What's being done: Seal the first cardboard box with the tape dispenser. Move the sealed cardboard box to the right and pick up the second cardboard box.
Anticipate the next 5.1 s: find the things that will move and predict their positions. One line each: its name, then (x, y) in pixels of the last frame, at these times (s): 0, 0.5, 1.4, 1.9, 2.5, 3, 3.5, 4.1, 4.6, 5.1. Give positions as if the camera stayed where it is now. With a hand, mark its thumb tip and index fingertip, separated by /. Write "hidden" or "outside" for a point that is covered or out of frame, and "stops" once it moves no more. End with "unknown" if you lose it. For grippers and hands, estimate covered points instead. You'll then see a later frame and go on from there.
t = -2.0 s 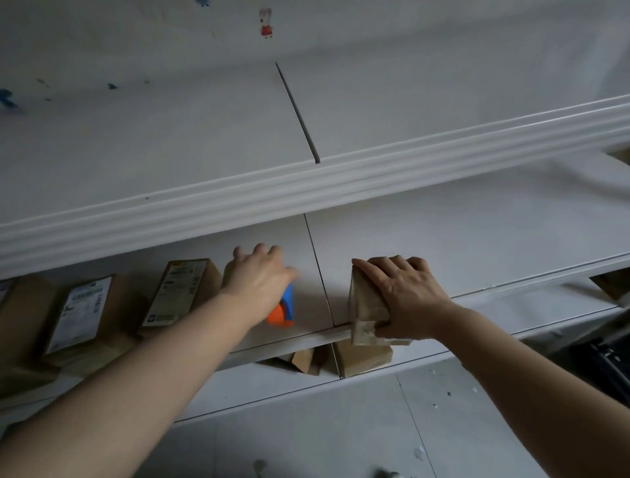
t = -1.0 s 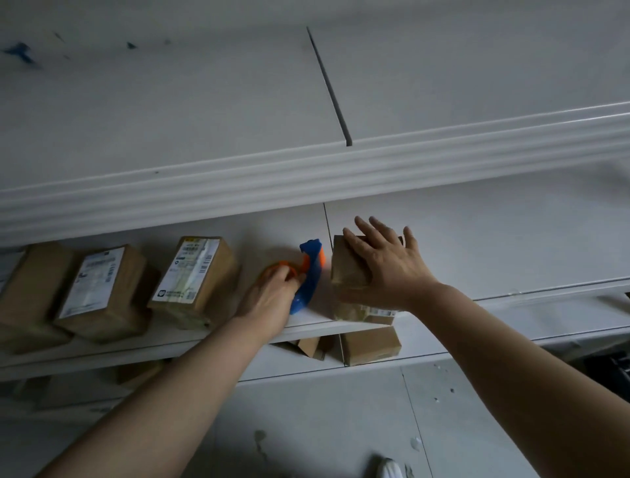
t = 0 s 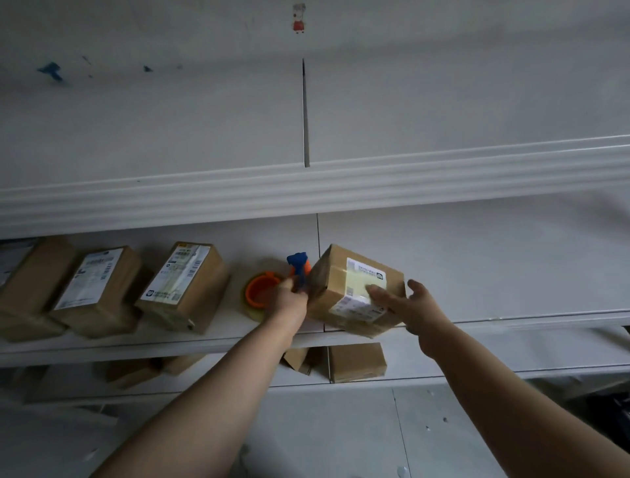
blue and orange tape dispenser: (274, 288) (274, 288) (274, 288) (274, 288) (277, 282) (276, 283) (313, 275) stops
cardboard box with small white label: (355, 291) (355, 300) (362, 290) (366, 285) (406, 256) (405, 261) stops
cardboard box with long shipping label: (184, 286) (184, 286) (184, 286) (184, 286) (184, 286) (186, 281) (217, 292) (213, 303) (209, 295) (212, 294)
left hand: (305, 287)/(302, 276) (334, 285)/(306, 263) (329, 307)/(327, 266) (327, 298)/(328, 270) (279, 304)/(292, 284) (176, 291)/(167, 270) (197, 315)/(196, 269) (163, 261)/(168, 286) (161, 257)/(171, 275) (184, 256)/(185, 262)
right hand: (370, 287)/(401, 279) (384, 280)/(383, 271) (404, 290)/(399, 278) (381, 316)/(379, 270) (368, 285)/(364, 246) (272, 329)/(244, 296) (249, 302)/(254, 250) (237, 277)/(254, 280) (236, 278)/(254, 274) (232, 261)/(226, 275)

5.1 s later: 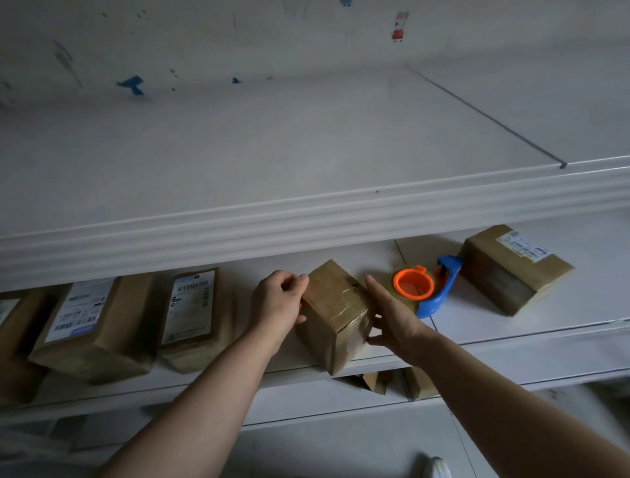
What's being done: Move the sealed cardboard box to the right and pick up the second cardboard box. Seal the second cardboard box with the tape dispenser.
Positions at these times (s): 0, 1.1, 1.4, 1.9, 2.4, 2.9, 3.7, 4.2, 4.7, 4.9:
blue and orange tape dispenser: (425, 288) (425, 288) (425, 288) (435, 288) (426, 299) (367, 388) (298, 417) (292, 398) (245, 412) (216, 384)
cardboard box with long shipping label: (335, 315) (302, 301) (323, 302) stops
left hand: (304, 275)/(304, 283) (317, 277)/(266, 262) (324, 292)/(303, 265) (431, 283)/(433, 271) (441, 314)/(435, 286) (360, 420)/(375, 373) outside/(303, 405) (267, 468)/(299, 388) outside/(250, 417) (175, 448)/(214, 379)
right hand: (364, 278)/(349, 294) (340, 302)/(341, 294) (355, 295)/(340, 296) (454, 295)/(444, 288) (503, 307)/(493, 298) (443, 360)/(429, 353) (360, 417)/(346, 418) (383, 380)/(355, 416) (405, 384)/(396, 371) (405, 360)/(400, 358)

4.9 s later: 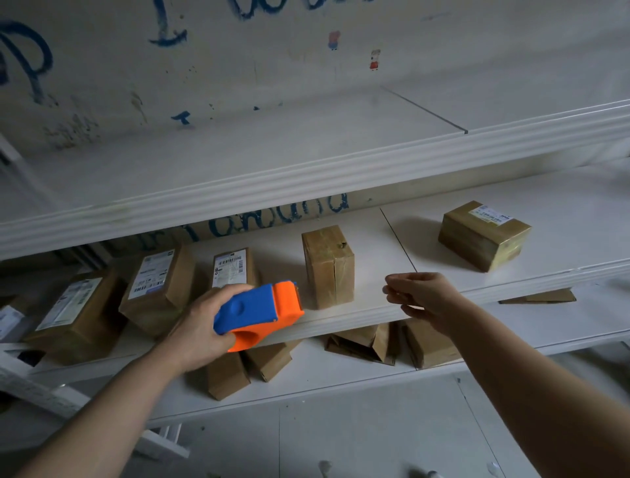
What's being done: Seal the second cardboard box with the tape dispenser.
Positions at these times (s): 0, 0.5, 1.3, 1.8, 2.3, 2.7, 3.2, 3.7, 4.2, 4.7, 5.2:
blue and orange tape dispenser: (254, 314) (257, 263) (260, 255) (264, 258) (272, 263) (274, 266) (302, 253) (360, 266) (287, 274) (290, 283) (293, 285)
cardboard box with long shipping label: (329, 266) (329, 266) (329, 266) (329, 266) (329, 266) (329, 266) (341, 265) (366, 296) (361, 288) (358, 288) (363, 285)
left hand: (233, 339)/(257, 289) (235, 285)/(260, 241) (239, 273)/(264, 232) (241, 272)/(267, 234) (248, 270)/(269, 235) (248, 274)/(269, 239) (279, 269)/(301, 229) (341, 271)/(362, 231) (255, 280)/(281, 244) (257, 283)/(283, 251) (261, 288)/(283, 257)
right hand: (388, 282)/(385, 283) (374, 229)/(373, 232) (369, 233)/(368, 234) (363, 247)/(363, 248) (352, 251)/(355, 250) (360, 270)/(358, 257) (354, 272)/(359, 248) (376, 298)/(373, 231) (379, 304)/(374, 243) (376, 313)/(362, 249) (347, 322)/(329, 271)

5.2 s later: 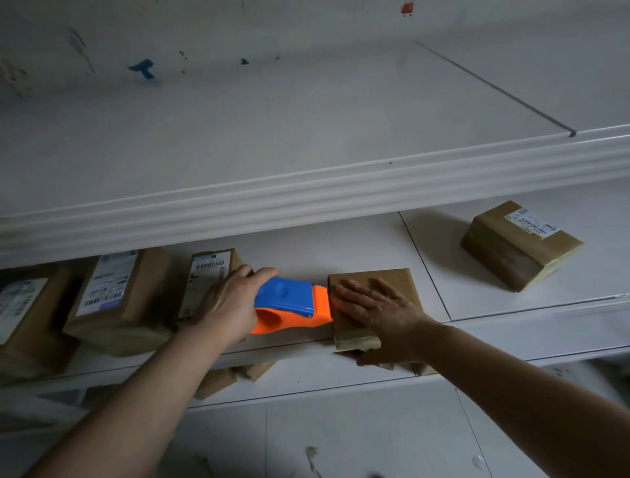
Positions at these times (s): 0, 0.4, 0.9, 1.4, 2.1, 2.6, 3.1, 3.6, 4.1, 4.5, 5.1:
blue and orange tape dispenser: (287, 304) (291, 291) (359, 284) (302, 300) (312, 303) (373, 301) (266, 299) (290, 304) (295, 311) (328, 284) (298, 287)
cardboard box with long shipping label: (374, 309) (357, 303) (385, 318) (387, 305) (391, 305) (378, 327) (375, 314) (375, 315) (383, 310) (384, 310) (394, 303)
left hand: (247, 307)/(276, 267) (251, 309)/(272, 258) (308, 287)/(343, 230) (259, 303)/(285, 255) (268, 311)/(292, 265) (330, 295)/(355, 246) (225, 300)/(246, 251) (253, 301)/(272, 260) (254, 309)/(273, 269) (282, 289)/(299, 240) (258, 293)/(275, 245)
right hand: (353, 356)/(333, 290) (350, 327)/(351, 238) (387, 334)/(388, 242) (395, 329)/(393, 242) (375, 324)/(350, 242) (395, 346)/(401, 257) (398, 343)/(392, 264) (381, 357)/(367, 276) (355, 352)/(339, 275) (389, 335)/(388, 248) (397, 332)/(399, 239)

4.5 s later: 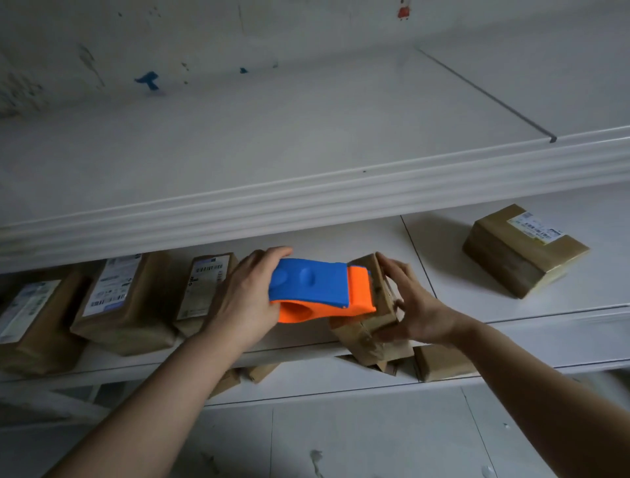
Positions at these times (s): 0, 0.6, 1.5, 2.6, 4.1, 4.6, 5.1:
blue and orange tape dispenser: (315, 290) (287, 292) (323, 279) (262, 314) (328, 290) (281, 295) (306, 304)
cardboard box with long shipping label: (374, 315) (385, 308) (352, 315) (360, 318) (376, 316) (388, 312) (387, 313)
left hand: (270, 294)/(286, 246) (247, 298)/(265, 251) (274, 282)/(298, 233) (220, 315)/(244, 270) (279, 291)/(300, 237) (238, 302)/(258, 251) (256, 303)/(283, 257)
right hand: (377, 341)/(378, 253) (384, 338)/(389, 244) (367, 336)/(373, 244) (381, 345)/(383, 264) (374, 345)/(381, 252) (391, 339)/(392, 250) (361, 351)/(361, 252)

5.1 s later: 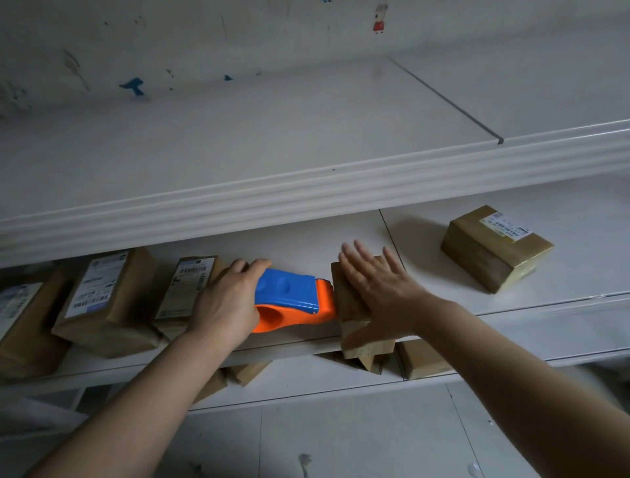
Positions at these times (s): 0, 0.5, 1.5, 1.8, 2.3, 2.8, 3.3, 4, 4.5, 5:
blue and orange tape dispenser: (289, 300) (292, 303) (290, 297) (242, 303) (253, 306) (225, 306) (229, 316) (257, 326) (259, 327) (268, 300)
cardboard box with long shipping label: (366, 306) (366, 308) (346, 316) (342, 314) (342, 315) (343, 322) (345, 323) (341, 323) (345, 319) (335, 306)
left hand: (241, 299)/(267, 254) (246, 301)/(264, 256) (243, 293)/(266, 248) (201, 301)/(224, 258) (210, 301)/(232, 261) (175, 318)/(199, 272) (185, 325)/(201, 286) (216, 322)/(233, 290) (218, 322)/(233, 291) (219, 311)/(235, 266)
right hand: (342, 343)/(342, 249) (336, 353)/(325, 261) (361, 339)/(363, 261) (361, 339)/(361, 261) (357, 339)/(361, 260) (367, 345)/(350, 264) (368, 347)/(352, 265) (370, 354)/(348, 275) (341, 385)/(312, 306) (337, 337)/(334, 251)

